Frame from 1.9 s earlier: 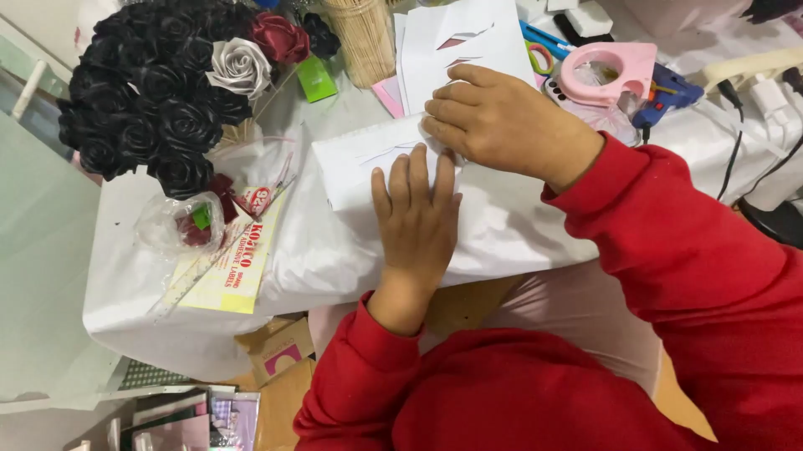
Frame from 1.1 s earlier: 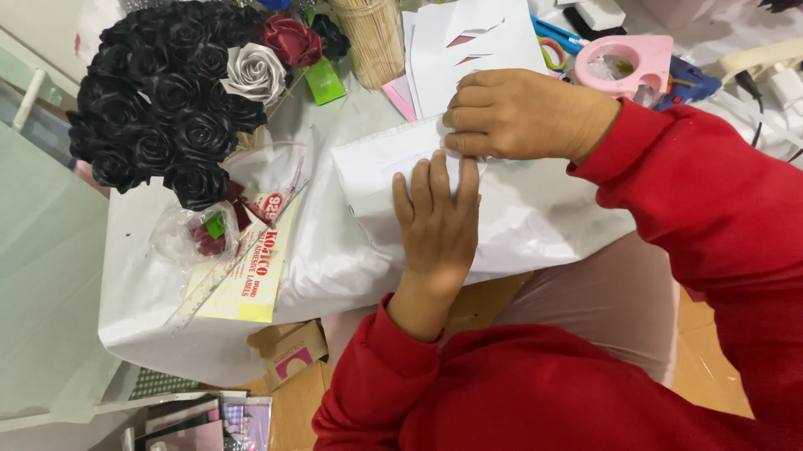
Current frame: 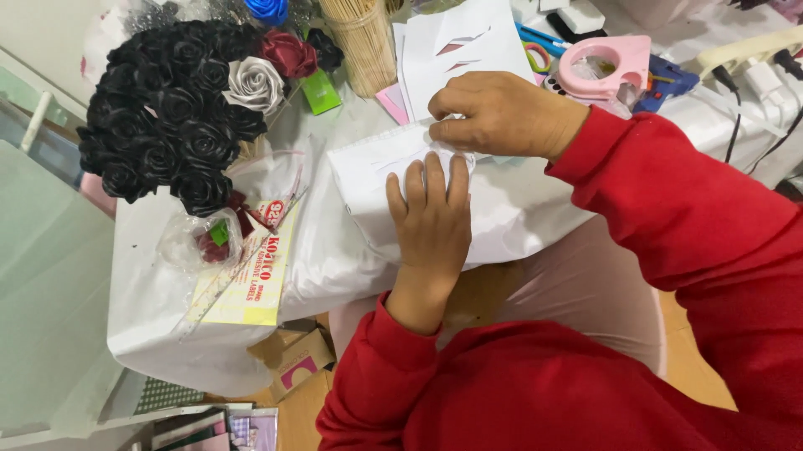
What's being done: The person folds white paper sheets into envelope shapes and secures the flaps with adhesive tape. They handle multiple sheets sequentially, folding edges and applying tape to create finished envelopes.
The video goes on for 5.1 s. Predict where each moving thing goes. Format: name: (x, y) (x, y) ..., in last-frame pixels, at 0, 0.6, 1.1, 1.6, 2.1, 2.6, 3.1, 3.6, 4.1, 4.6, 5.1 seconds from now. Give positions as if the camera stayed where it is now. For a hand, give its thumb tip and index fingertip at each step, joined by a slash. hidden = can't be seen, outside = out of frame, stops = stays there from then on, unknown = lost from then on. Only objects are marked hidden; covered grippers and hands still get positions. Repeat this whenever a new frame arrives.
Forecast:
white folded paper packet: (395, 178) (399, 167) (411, 159) (405, 159) (403, 158) (409, 153) (425, 141) (403, 158) (403, 158) (397, 170) (399, 174)
left hand: (441, 178)/(454, 159) (480, 185)/(447, 149) (435, 135)/(429, 137) (423, 140)/(424, 142) (416, 135)/(423, 149) (414, 132)/(424, 147) (434, 130)/(431, 131) (650, 296)/(660, 307) (419, 256)/(401, 205) (422, 213)/(330, 158) (468, 216)/(436, 152)
right hand: (439, 126)/(438, 129) (439, 134)/(436, 131) (449, 135)/(445, 131) (439, 146)/(430, 112) (446, 117)/(448, 122) (600, 45)/(606, 38) (600, 170)/(607, 175) (608, 174)/(613, 161) (508, 129)/(509, 119) (437, 211)/(386, 126) (492, 232)/(473, 134)

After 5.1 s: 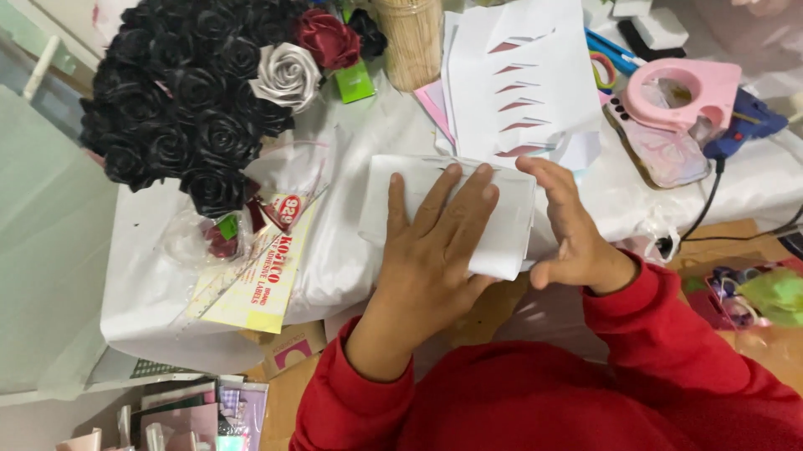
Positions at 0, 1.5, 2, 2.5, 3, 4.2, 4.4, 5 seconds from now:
white folded paper packet: (448, 213) (481, 206) (477, 208) (481, 203) (484, 204) (480, 208) (481, 206) (490, 205)
left hand: (517, 268)/(493, 192) (555, 237)/(547, 172) (554, 219)/(557, 169) (565, 207)/(549, 167) (561, 209)/(546, 165) (561, 224)/(554, 182) (565, 223)/(555, 183) (427, 208)/(370, 162)
right hand: (539, 284)/(535, 171) (557, 226)/(563, 226) (559, 238)/(558, 232) (574, 210)/(565, 219) (571, 209)/(597, 222) (725, 174)/(731, 177) (673, 229)/(669, 221) (587, 261)/(616, 206)

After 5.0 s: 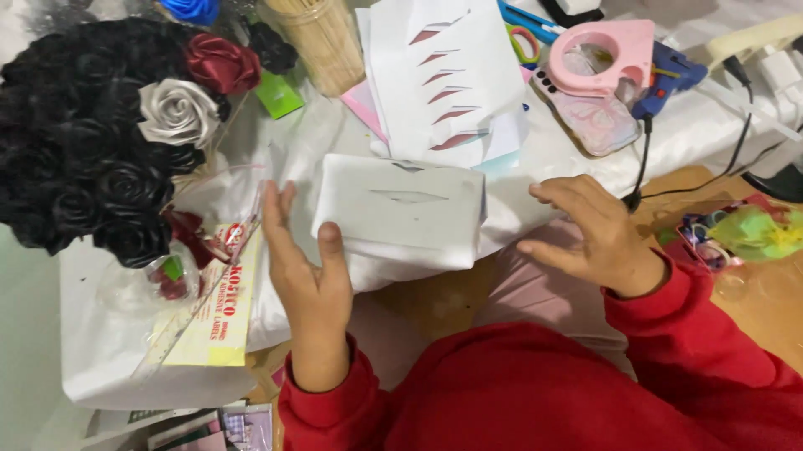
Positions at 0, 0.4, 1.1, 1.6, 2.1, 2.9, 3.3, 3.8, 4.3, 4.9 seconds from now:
white folded paper packet: (400, 210) (410, 221) (356, 221) (363, 215) (360, 216) (377, 226) (401, 230) (403, 228) (365, 238) (408, 235)
left hand: (330, 227)/(270, 187) (371, 274)/(309, 206) (398, 251)/(337, 209) (426, 245)/(418, 227) (425, 241)/(417, 234) (441, 232)/(449, 236) (478, 236)/(481, 232) (463, 230)/(477, 225) (422, 290)/(417, 274) (391, 282)/(309, 226)
right hand: (520, 244)/(535, 186) (462, 265)/(514, 158) (457, 273)/(464, 183) (434, 230)/(433, 200) (438, 242)/(432, 203) (464, 227)/(453, 185) (499, 221)/(491, 185) (511, 209)/(488, 167) (465, 253)/(442, 211) (508, 246)/(489, 210)

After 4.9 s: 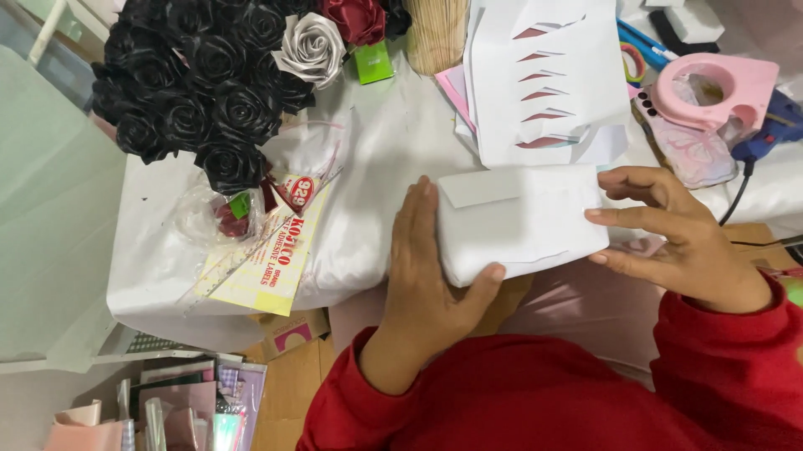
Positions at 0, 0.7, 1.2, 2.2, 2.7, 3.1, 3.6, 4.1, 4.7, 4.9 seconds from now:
white folded paper packet: (521, 222) (579, 225) (588, 226) (573, 236) (580, 225) (584, 221) (581, 236) (568, 237) (564, 243) (563, 244)
left hand: (496, 265)/(429, 190) (642, 262)/(628, 187) (638, 263)/(623, 186) (540, 266)/(503, 184) (578, 251)/(570, 166) (566, 255)/(569, 161) (529, 261)/(523, 171) (570, 278)/(588, 220) (583, 273)/(599, 242) (579, 273)/(598, 243)
right hand: (598, 257)/(593, 216) (679, 210)/(650, 208) (666, 202)/(674, 199) (628, 229)/(620, 222) (635, 199)/(646, 211) (652, 202)/(647, 217) (615, 227)/(639, 209) (618, 231)/(629, 226) (609, 241)/(603, 238) (605, 241)/(604, 242)

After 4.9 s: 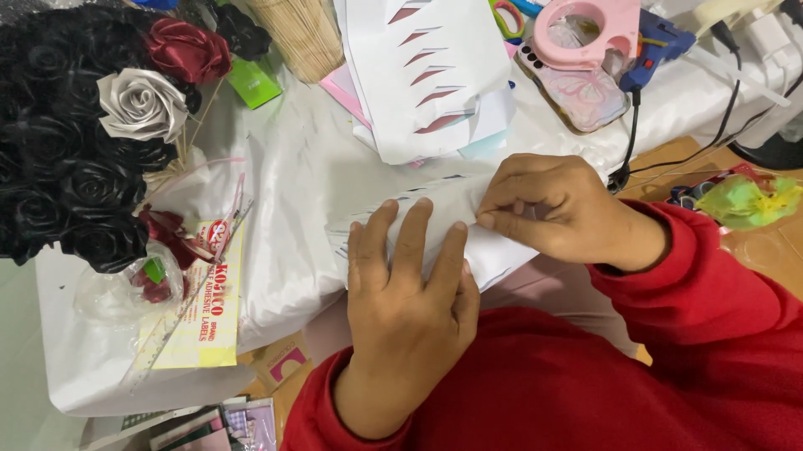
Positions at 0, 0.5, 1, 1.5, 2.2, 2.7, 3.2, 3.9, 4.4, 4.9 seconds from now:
white folded paper packet: (429, 238) (429, 234) (406, 249) (399, 249) (398, 247) (399, 246) (395, 247) (390, 255) (392, 257) (391, 244)
left hand: (454, 261)/(458, 230) (442, 255)/(440, 225) (383, 251)/(380, 209) (380, 223)/(392, 225) (368, 211)/(377, 235) (368, 210)/(380, 227) (356, 209)/(376, 213) (368, 206)/(368, 211) (370, 215)/(367, 216) (355, 211)/(365, 201)
right hand: (481, 219)/(480, 220) (494, 198)/(496, 202) (461, 265)/(451, 236) (430, 294)/(415, 244) (418, 313)/(404, 235) (414, 311)/(402, 237) (423, 315)/(403, 239) (407, 189)/(402, 200) (383, 176)/(392, 166) (467, 92)/(452, 130)

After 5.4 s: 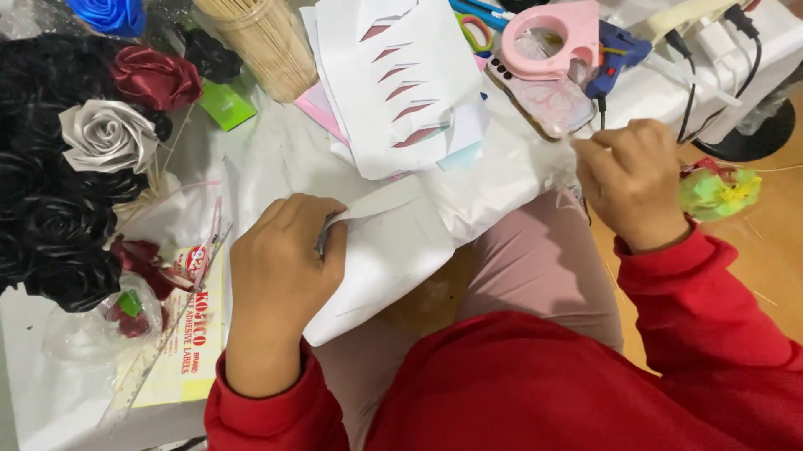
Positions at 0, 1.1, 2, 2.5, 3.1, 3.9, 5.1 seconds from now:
white folded paper packet: (369, 254) (391, 265) (397, 265) (394, 265) (398, 275) (394, 273) (388, 272)
left hand: (327, 226)/(338, 216) (382, 221)/(415, 208) (421, 199)/(421, 234) (412, 210)/(422, 212) (405, 219)/(420, 222) (417, 229)/(424, 218) (400, 216)/(405, 246)
right hand: (586, 143)/(580, 144) (466, 282)/(449, 231) (458, 288)/(450, 230) (456, 217)/(460, 198) (451, 200)/(461, 204) (450, 203)/(451, 207) (446, 203)/(454, 203)

